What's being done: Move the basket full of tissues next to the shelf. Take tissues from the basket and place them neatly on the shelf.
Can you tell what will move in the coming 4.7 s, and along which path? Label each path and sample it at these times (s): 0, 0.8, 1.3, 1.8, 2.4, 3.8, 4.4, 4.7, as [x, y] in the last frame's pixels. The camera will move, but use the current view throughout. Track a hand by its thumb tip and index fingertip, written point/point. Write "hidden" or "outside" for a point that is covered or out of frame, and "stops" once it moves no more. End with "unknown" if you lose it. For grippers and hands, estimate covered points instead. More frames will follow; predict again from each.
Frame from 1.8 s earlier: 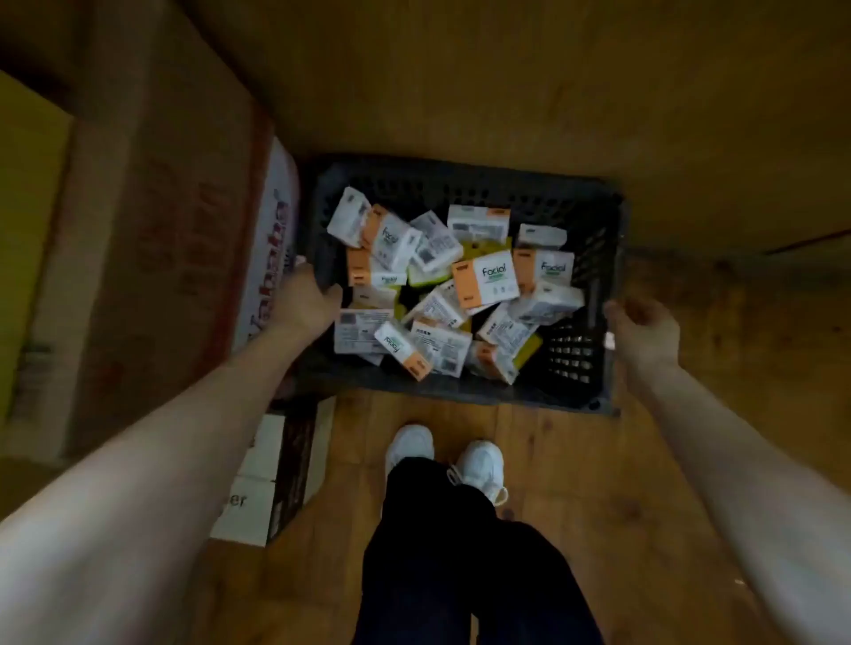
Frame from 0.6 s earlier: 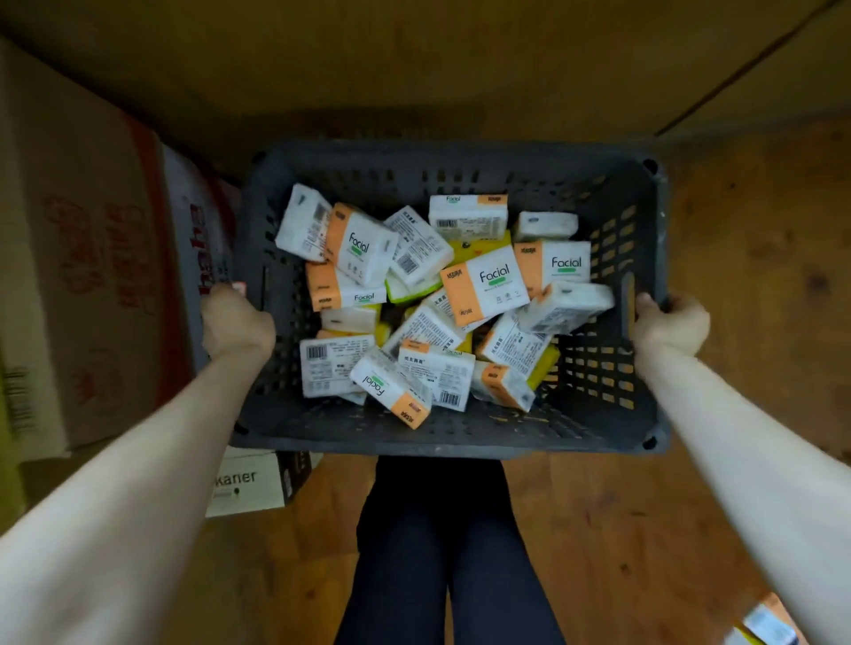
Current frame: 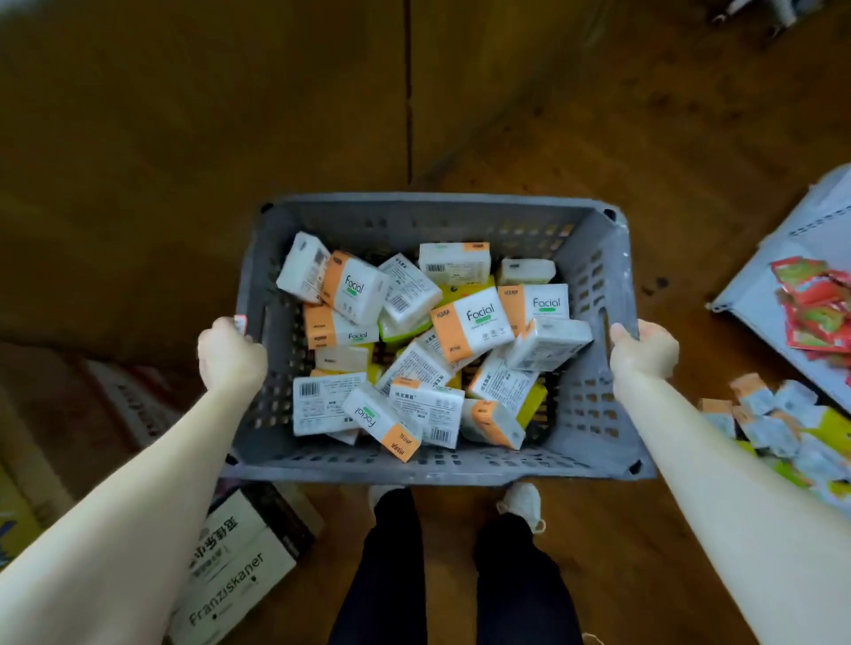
gray plastic basket: [436, 339] [774, 396] [742, 328] [678, 323] [674, 317] [691, 306] [568, 230] [568, 230]
left hand: [243, 339]/[229, 329] [614, 353]/[591, 338] [626, 340]/[600, 330] [595, 368]/[578, 368] [602, 372]/[585, 371] [662, 394]/[641, 392] [708, 351]/[681, 350] [680, 347]/[657, 356]
right hand: [621, 326]/[618, 324] outside [850, 310]/[840, 314] [748, 284]/[745, 283] [741, 276]/[736, 269] [758, 325]/[758, 326] [763, 322]/[754, 325] [716, 337]/[708, 341]

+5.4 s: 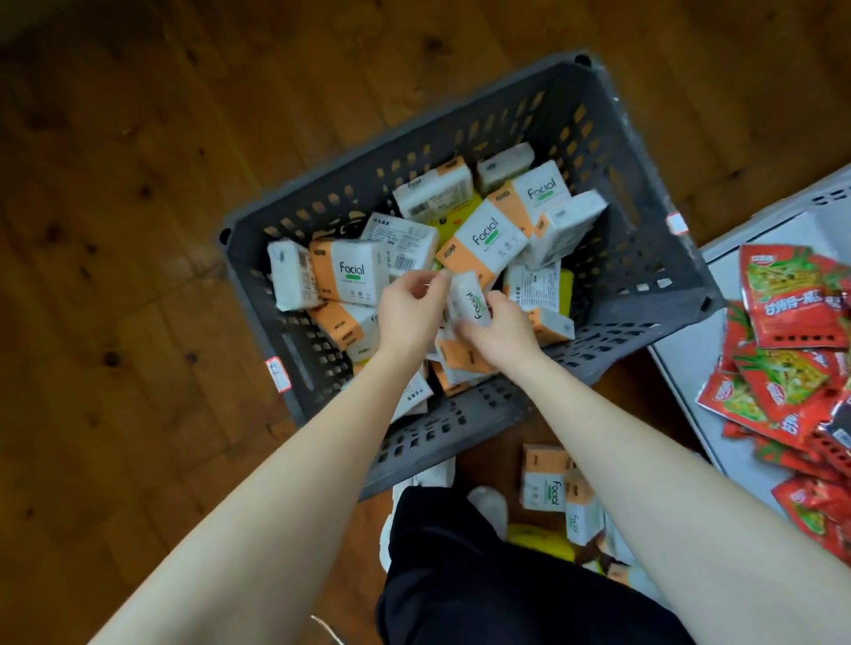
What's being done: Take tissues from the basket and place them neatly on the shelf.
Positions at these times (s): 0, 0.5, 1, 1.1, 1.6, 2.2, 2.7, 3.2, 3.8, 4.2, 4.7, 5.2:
orange and white tissue pack: [464, 319] [544, 190] outside outside outside outside outside outside outside stops
left hand: [446, 273]/[449, 280] [510, 213]/[498, 196] outside outside outside outside outside outside outside outside [473, 292]/[458, 270] [475, 353]/[464, 331]
right hand: [451, 317]/[462, 303] [545, 194]/[551, 179] outside outside outside outside outside outside outside outside [525, 297]/[528, 286] [511, 326]/[502, 336]

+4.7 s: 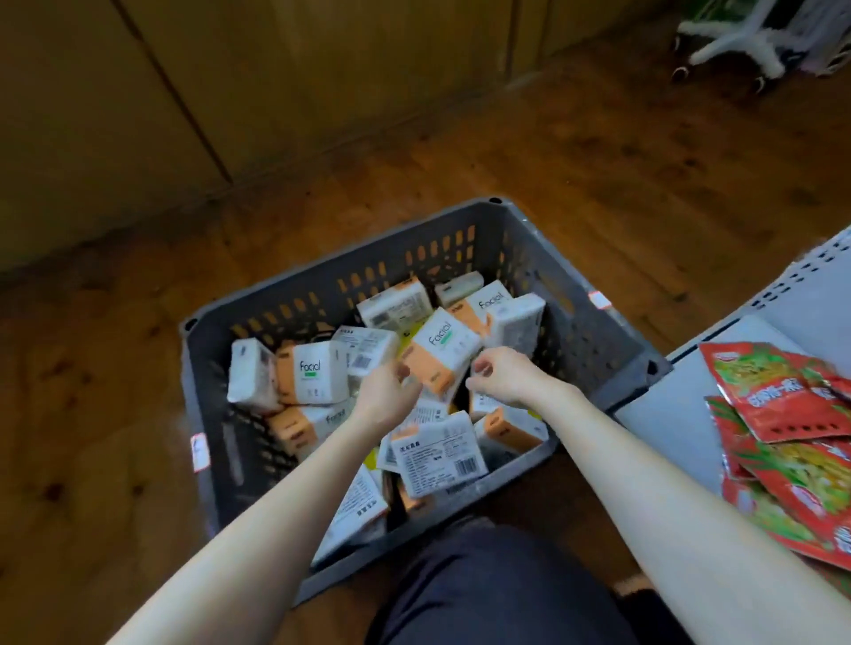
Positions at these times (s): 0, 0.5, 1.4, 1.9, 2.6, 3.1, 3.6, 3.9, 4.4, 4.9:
orange and white tissue pack: [437, 453] [431, 446] outside outside outside outside outside outside outside outside
left hand: [416, 378]/[406, 362] [428, 453]/[418, 431] outside outside outside outside outside outside outside [536, 314]/[519, 289]
right hand: [468, 379]/[474, 374] [463, 418]/[454, 430] outside outside outside outside outside outside outside [587, 304]/[601, 283]

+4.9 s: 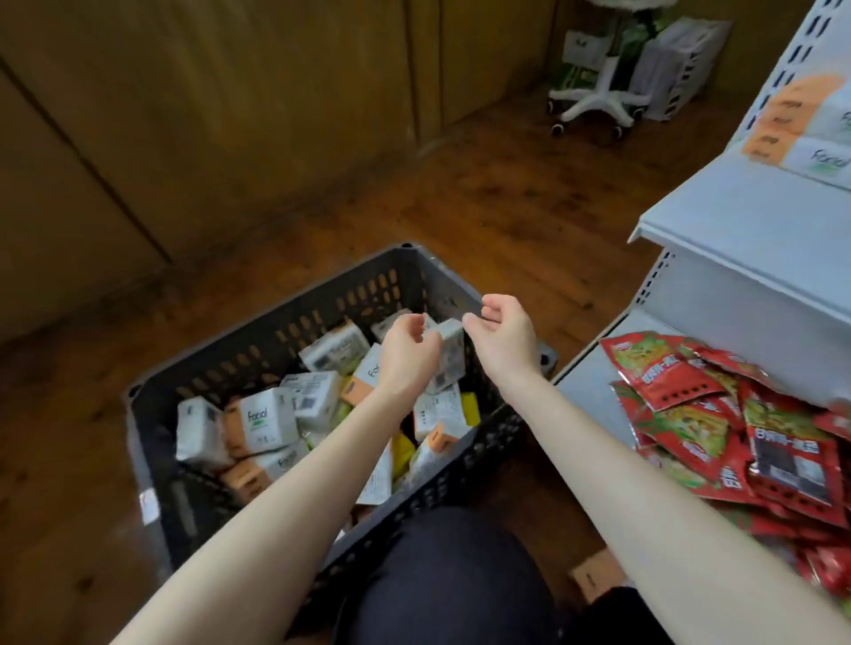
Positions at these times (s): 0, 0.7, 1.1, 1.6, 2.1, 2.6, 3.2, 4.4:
orange and white tissue pack: [366, 376] [369, 378] [366, 341] [556, 202] outside outside outside hidden
left hand: [434, 327]/[421, 311] [359, 400]/[360, 403] [345, 368]/[341, 361] [480, 220]/[477, 208] outside outside outside [456, 316]/[460, 310]
right hand: [469, 313]/[482, 295] [391, 372]/[396, 363] [400, 333]/[409, 329] [622, 191]/[623, 202] outside outside outside [482, 313]/[478, 302]

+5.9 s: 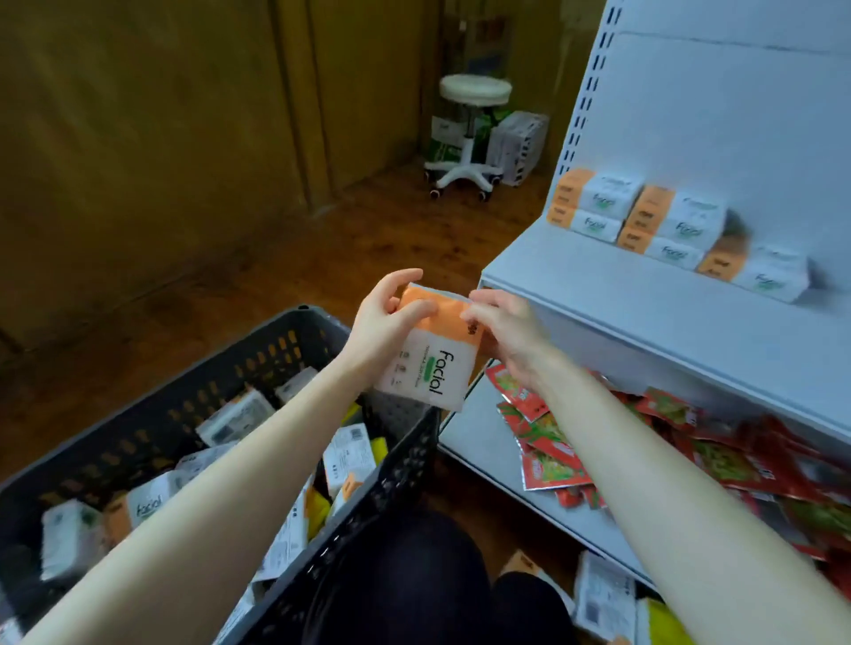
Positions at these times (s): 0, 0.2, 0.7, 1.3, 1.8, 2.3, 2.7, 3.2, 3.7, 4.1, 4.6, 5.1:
orange and white tissue pack: [432, 346] [543, 302] [808, 273] [801, 229] [777, 238] [782, 241] stops
left hand: [439, 298]/[426, 271] [519, 255]/[507, 256] [756, 255]/[730, 264] [751, 230]/[746, 226] [716, 261]/[735, 248] [705, 262]/[708, 248] [589, 253]/[585, 245] [586, 205]/[574, 204] [575, 190]/[567, 189] [578, 195]/[570, 195] [540, 251]/[528, 244] [336, 412]/[342, 409]
right hand: [451, 311]/[455, 295] [572, 278]/[573, 293] outside outside/[835, 248] [824, 256]/[830, 249] [801, 266]/[799, 262] [645, 247]/[645, 241] [816, 277]/[832, 262] [806, 272]/[824, 268] [814, 274]/[821, 266] [636, 266]/[632, 257] [357, 400]/[353, 396]

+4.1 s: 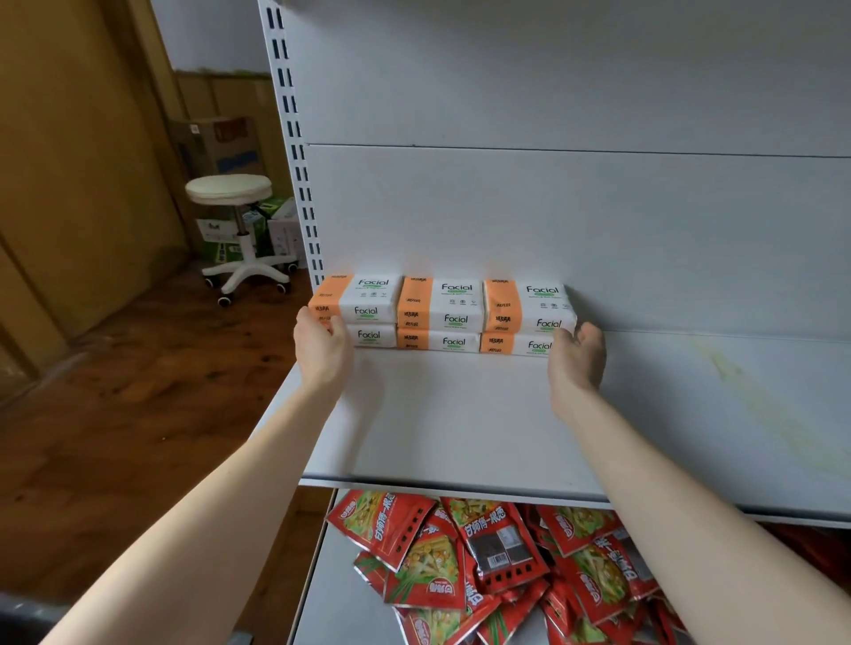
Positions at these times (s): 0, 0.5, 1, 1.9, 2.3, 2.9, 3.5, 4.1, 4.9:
orange and white tissue pack: hidden hidden outside outside outside [109, 608] [584, 410] [649, 386] [617, 342]
left hand: [329, 318]/[323, 317] [279, 438]/[269, 420] outside outside outside [92, 542]/[99, 559] [542, 392]/[532, 403] [603, 385]/[594, 376] [594, 376]/[589, 369]
right hand: [560, 334]/[562, 327] [400, 414]/[389, 409] outside outside outside [197, 502]/[239, 488] [604, 393]/[595, 383] [651, 378]/[665, 353] [628, 354]/[620, 322]

